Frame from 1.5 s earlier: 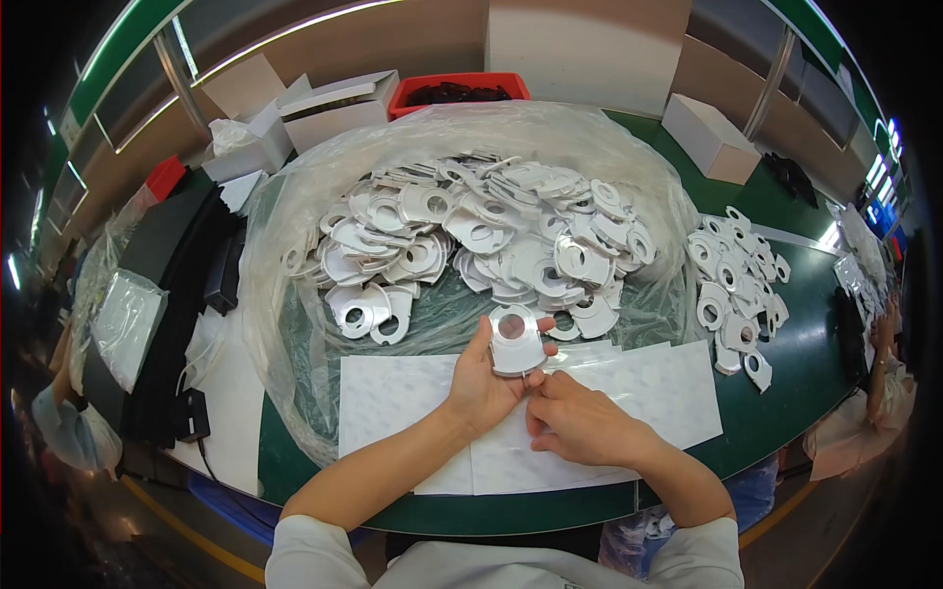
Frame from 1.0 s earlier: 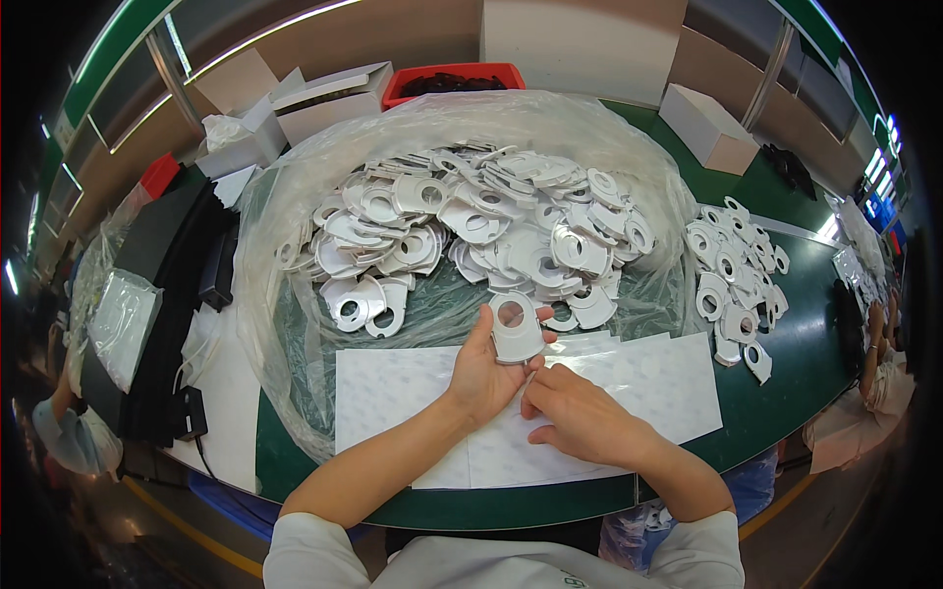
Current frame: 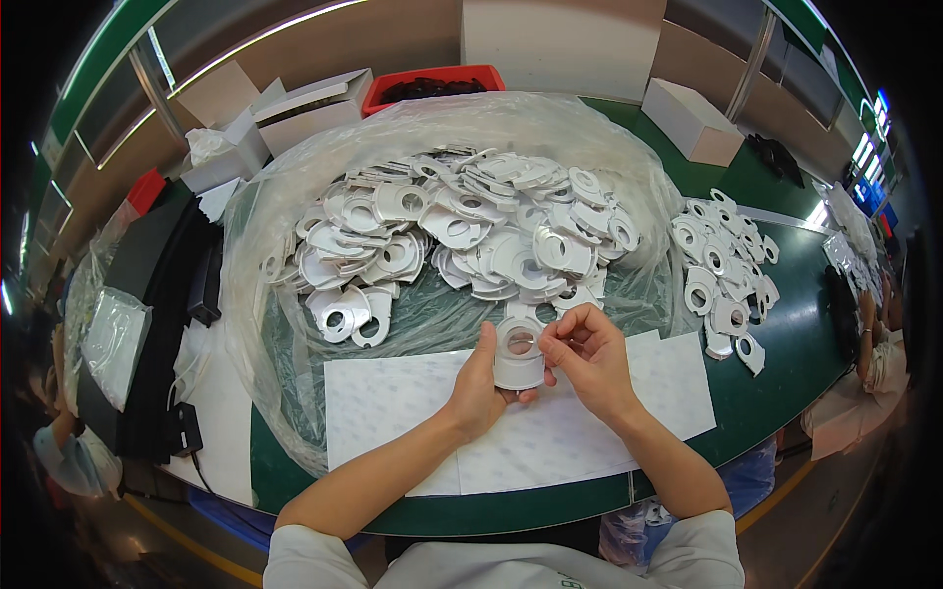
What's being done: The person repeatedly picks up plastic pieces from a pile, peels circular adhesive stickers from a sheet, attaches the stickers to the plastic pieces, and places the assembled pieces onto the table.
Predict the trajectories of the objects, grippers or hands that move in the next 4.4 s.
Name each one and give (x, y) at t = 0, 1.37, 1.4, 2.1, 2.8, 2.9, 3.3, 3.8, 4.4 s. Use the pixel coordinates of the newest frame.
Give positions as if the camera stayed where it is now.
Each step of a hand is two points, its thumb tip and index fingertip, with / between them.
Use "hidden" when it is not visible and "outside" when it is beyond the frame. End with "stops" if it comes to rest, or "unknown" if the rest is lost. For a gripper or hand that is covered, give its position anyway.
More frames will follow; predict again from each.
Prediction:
white plastic piece with round hole: (517, 353) (517, 353) (517, 353) (516, 354) (533, 372) (535, 374) (529, 369) (729, 215) hidden
clear circular sticker: (520, 340) (518, 340) (518, 340) (516, 341) (536, 359) (538, 362) (534, 354) hidden hidden
left hand: (482, 320)/(543, 338) (479, 318)/(541, 338) (479, 318)/(541, 339) (520, 343)/(535, 342) (508, 335)/(550, 338) (496, 333)/(556, 340) (483, 316)/(547, 332) (394, 232)/(366, 198) (440, 282)/(415, 253)
right hand: (545, 341)/(558, 334) (542, 342)/(563, 340) (542, 342)/(563, 341) (546, 352)/(549, 339) (550, 343)/(558, 348) (545, 350)/(565, 350) (551, 361)/(559, 346) (728, 255)/(723, 246) (551, 388)/(545, 376)

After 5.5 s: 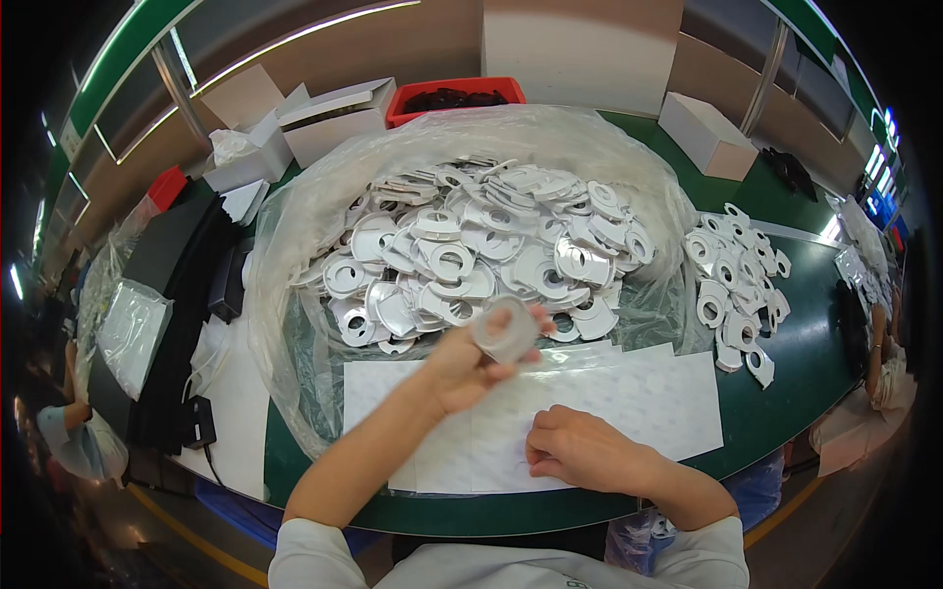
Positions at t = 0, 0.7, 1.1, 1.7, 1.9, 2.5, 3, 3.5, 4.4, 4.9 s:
white plastic piece with round hole: (505, 331) (532, 366) (539, 372) (540, 370) (540, 370) (539, 371) (542, 374) (554, 389) (729, 229) hidden
clear circular sticker: hidden hidden (543, 357) (541, 359) (541, 359) (539, 357) (543, 362) (560, 375) hidden hidden
white sticker sheet: (600, 427) (617, 412) (610, 418) stops
left hand: (498, 304)/(536, 313) (492, 319)/(557, 346) (507, 325)/(564, 355) (510, 327)/(565, 355) (510, 326)/(565, 354) (507, 327)/(563, 354) (507, 328)/(566, 362) (522, 337)/(577, 389) (511, 311)/(501, 293) (447, 280)/(440, 274)
right hand: (539, 470)/(542, 457) (588, 446)/(590, 440) (567, 356)/(567, 361) (562, 356)/(561, 359) (562, 356)/(562, 359) (558, 362)/(563, 364) (570, 355)/(564, 348) (557, 369)/(587, 369) (724, 266)/(717, 262) (537, 408)/(543, 380)

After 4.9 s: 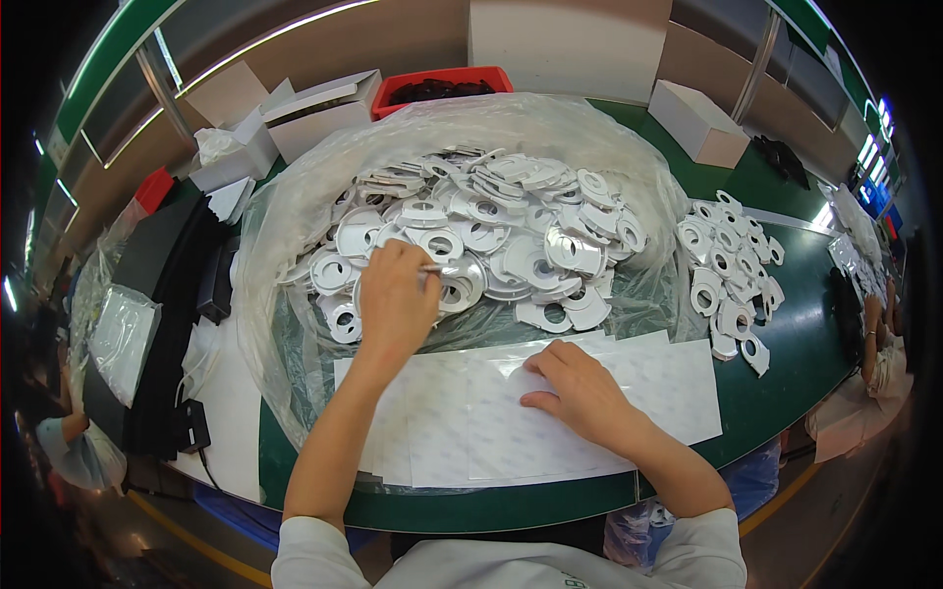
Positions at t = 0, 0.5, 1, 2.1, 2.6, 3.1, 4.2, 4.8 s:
white plastic piece with round hole: (427, 269) (501, 328) (507, 334) (531, 358) (530, 358) (529, 358) (541, 369) (538, 370)
left hand: (432, 274)/(425, 267) (490, 289)/(508, 319) (467, 307)/(521, 308) (495, 322)/(555, 342) (494, 323)/(553, 340) (492, 324)/(548, 337) (497, 324)/(554, 362) (498, 324)/(562, 356)
right hand: (529, 400)/(534, 372) (541, 408)/(547, 384) (554, 415)/(553, 402) (556, 346)/(578, 338) (555, 348)/(577, 342) (554, 356)/(562, 345) (545, 369)/(578, 354) (568, 353)/(572, 348)

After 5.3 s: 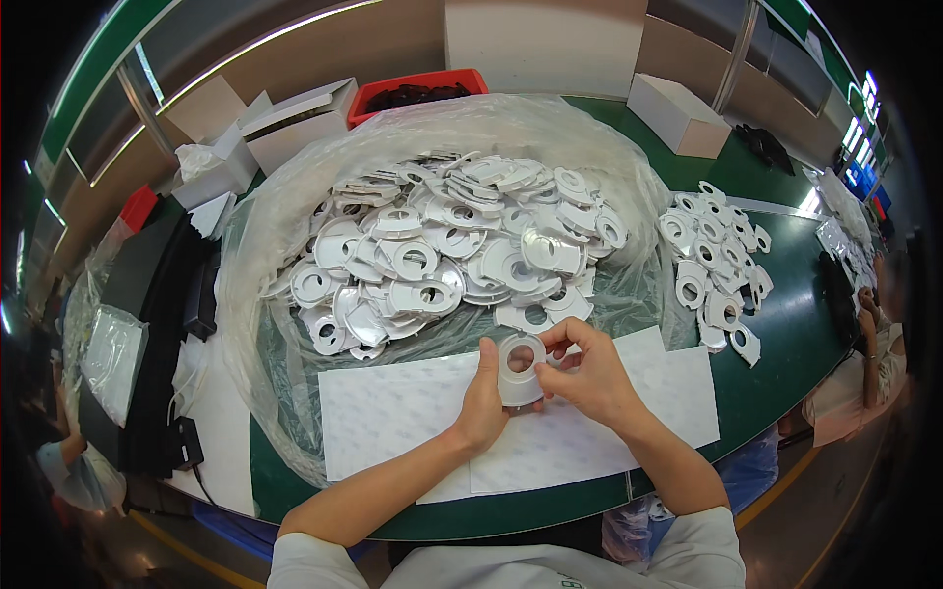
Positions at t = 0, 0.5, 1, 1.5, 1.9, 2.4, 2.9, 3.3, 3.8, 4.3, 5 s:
white plastic piece with round hole: (520, 371) (522, 368) (515, 365) (708, 212) hidden hidden hidden hidden hidden hidden hidden
white plastic piece with round hole: hidden hidden hidden hidden hidden (512, 330) (507, 344) (514, 354) (513, 356) (502, 348) (512, 354)
left hand: (479, 337)/(541, 353) (480, 333)/(538, 354) (470, 328)/(529, 355) (430, 280)/(429, 260) (392, 252)/(378, 248) (518, 329)/(512, 316) (470, 315)/(525, 320) (475, 318)/(537, 335) (475, 318)/(533, 342) (504, 345)/(515, 328) (474, 320)/(535, 336)
right hand: (539, 371)/(540, 346) (516, 360)/(535, 350) (542, 333)/(533, 348) (712, 254)/(702, 245) (502, 442)/(495, 418) (510, 448)/(508, 421) (515, 454)/(511, 439) (557, 339)/(566, 330) (538, 342)/(548, 335) (554, 327)/(570, 320) (537, 339)/(547, 332)

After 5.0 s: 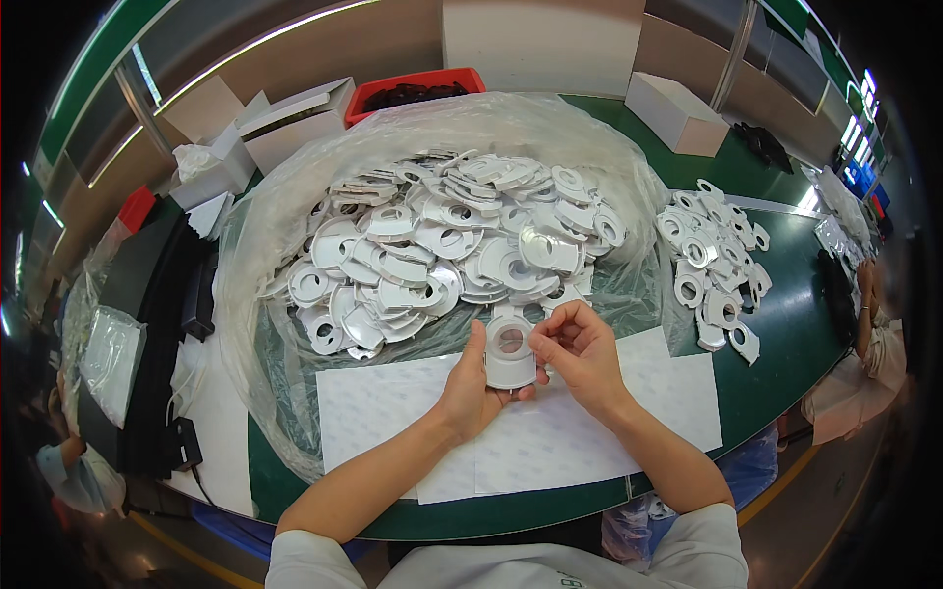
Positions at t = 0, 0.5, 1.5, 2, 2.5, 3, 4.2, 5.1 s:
white plastic piece with round hole: (510, 353) (510, 354) (508, 355) (526, 371) (524, 370) (651, 222) hidden hidden
white plastic piece with round hole: hidden hidden hidden hidden hidden hidden (482, 313) (499, 333)
clear circular sticker: (510, 339) (511, 341) (507, 342) (528, 356) (528, 357) hidden hidden hidden
white sticker sheet: (598, 426) (598, 426) (598, 426) (598, 426) (598, 426) (598, 426) (611, 409) (610, 414)
left hand: (472, 319)/(533, 335) (474, 319)/(534, 336) (512, 345)/(522, 337) (524, 342)/(536, 331) (480, 317)/(535, 329) (490, 299)/(508, 288) (497, 316)/(497, 298) (494, 376)/(502, 326)
right hand: (535, 338)/(545, 330) (535, 339)/(545, 331) (536, 344)/(541, 329) (546, 343)/(544, 340) (540, 370)/(561, 357) (679, 249)/(674, 246) (527, 420)/(524, 380) (516, 406)/(521, 384)

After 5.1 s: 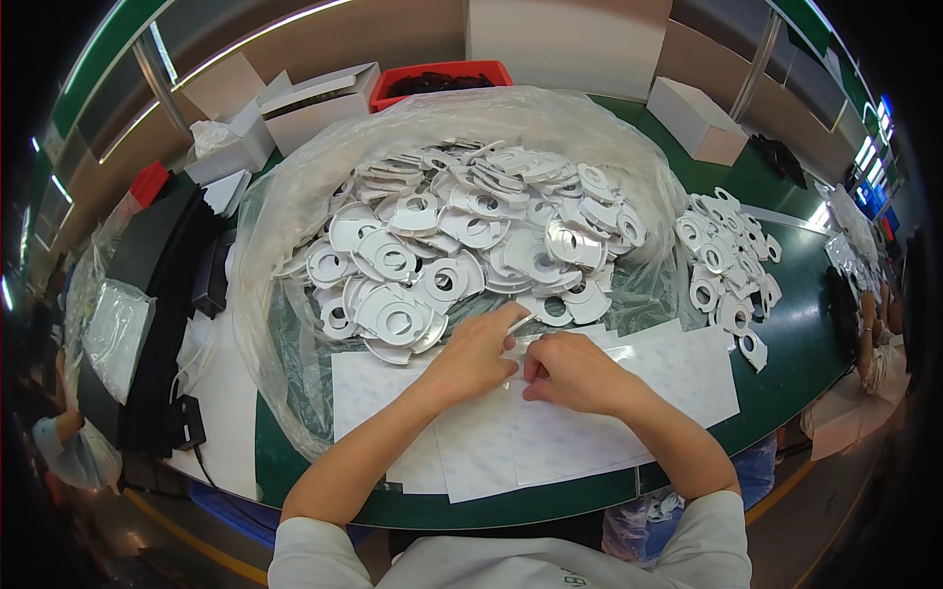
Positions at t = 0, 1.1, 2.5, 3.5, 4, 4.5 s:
white plastic piece with round hole: (519, 324) (527, 340) (523, 343) (542, 357) (543, 356) (741, 213)
clear circular sticker: hidden (529, 327) (524, 330) (544, 345) (546, 345) hidden
left hand: (511, 367)/(522, 318) (493, 301)/(547, 324) (528, 335)/(542, 329) (553, 376)/(557, 320) (549, 383)/(562, 328) (485, 300)/(471, 279)
right hand: (531, 398)/(537, 376) (553, 326)/(560, 308) (549, 330)/(556, 319) (554, 333)/(568, 332) (565, 345)/(572, 337) (724, 247)/(721, 237)

